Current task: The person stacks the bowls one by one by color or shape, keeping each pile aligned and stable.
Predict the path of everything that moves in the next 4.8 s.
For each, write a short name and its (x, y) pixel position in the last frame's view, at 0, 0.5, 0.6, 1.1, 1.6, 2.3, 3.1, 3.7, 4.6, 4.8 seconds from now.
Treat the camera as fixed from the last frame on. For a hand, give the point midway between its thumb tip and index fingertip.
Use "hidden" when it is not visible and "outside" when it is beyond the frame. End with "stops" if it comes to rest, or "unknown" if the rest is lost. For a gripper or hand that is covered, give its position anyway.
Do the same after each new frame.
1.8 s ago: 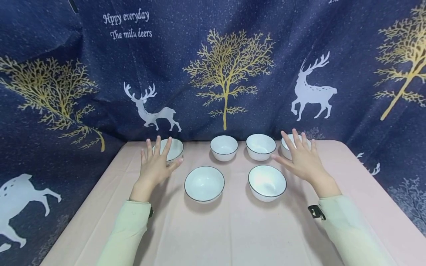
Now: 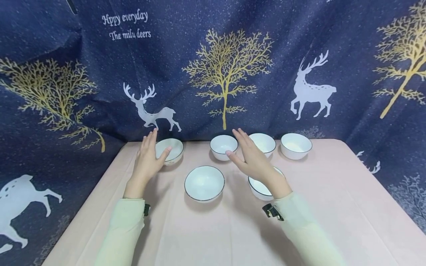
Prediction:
left hand: (161, 138) (155, 136) (154, 136) (149, 136) (142, 139) (140, 145) (150, 153) stops
right hand: (229, 141) (221, 147) (219, 149) (215, 157) (215, 162) (220, 167) (220, 172) stops

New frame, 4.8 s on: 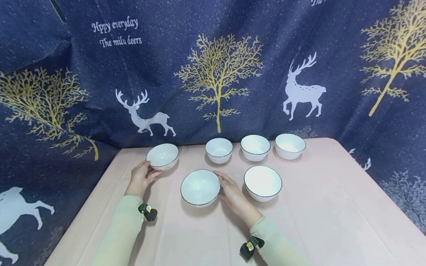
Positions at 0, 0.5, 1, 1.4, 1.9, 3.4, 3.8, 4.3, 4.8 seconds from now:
white bowl with dark rim: (162, 157) (162, 157) (162, 157) (162, 155) (164, 153) (185, 164) (189, 168) (193, 174) (195, 178)
left hand: (147, 161) (147, 161) (146, 161) (146, 160) (149, 158) (166, 165) (171, 168) (173, 172) (175, 174)

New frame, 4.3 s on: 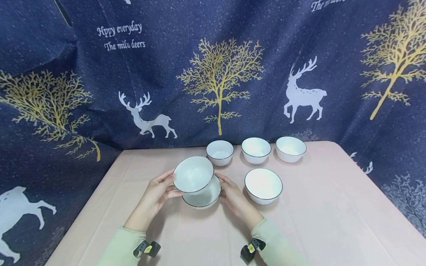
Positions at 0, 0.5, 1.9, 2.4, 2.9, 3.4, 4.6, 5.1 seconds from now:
white bowl with dark rim: (194, 175) (196, 179) (199, 184) stops
left hand: (174, 174) (176, 176) (181, 178) stops

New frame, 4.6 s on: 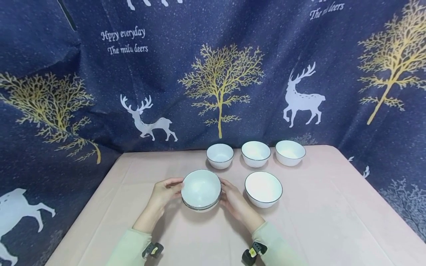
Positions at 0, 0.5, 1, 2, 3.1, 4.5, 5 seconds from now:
left hand: (182, 184) (180, 182) (180, 178) (202, 164) (231, 166) (245, 183) (246, 187)
right hand: (219, 181) (219, 181) (221, 179) (230, 162) (252, 146) (278, 144) (279, 146)

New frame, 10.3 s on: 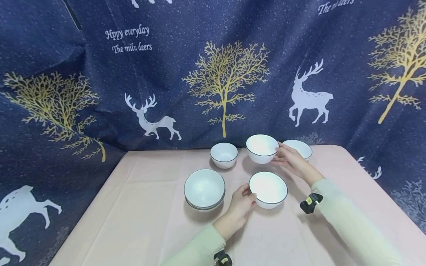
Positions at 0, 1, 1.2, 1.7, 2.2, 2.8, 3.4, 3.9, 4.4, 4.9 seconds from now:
white bowl with dark rim: (262, 149) (271, 152) (273, 153) (275, 159) (276, 163) (272, 170) (270, 176) (269, 180) stops
right hand: (277, 145) (287, 147) (289, 147) (289, 152) (291, 156) (287, 160) (283, 164) (282, 167) stops

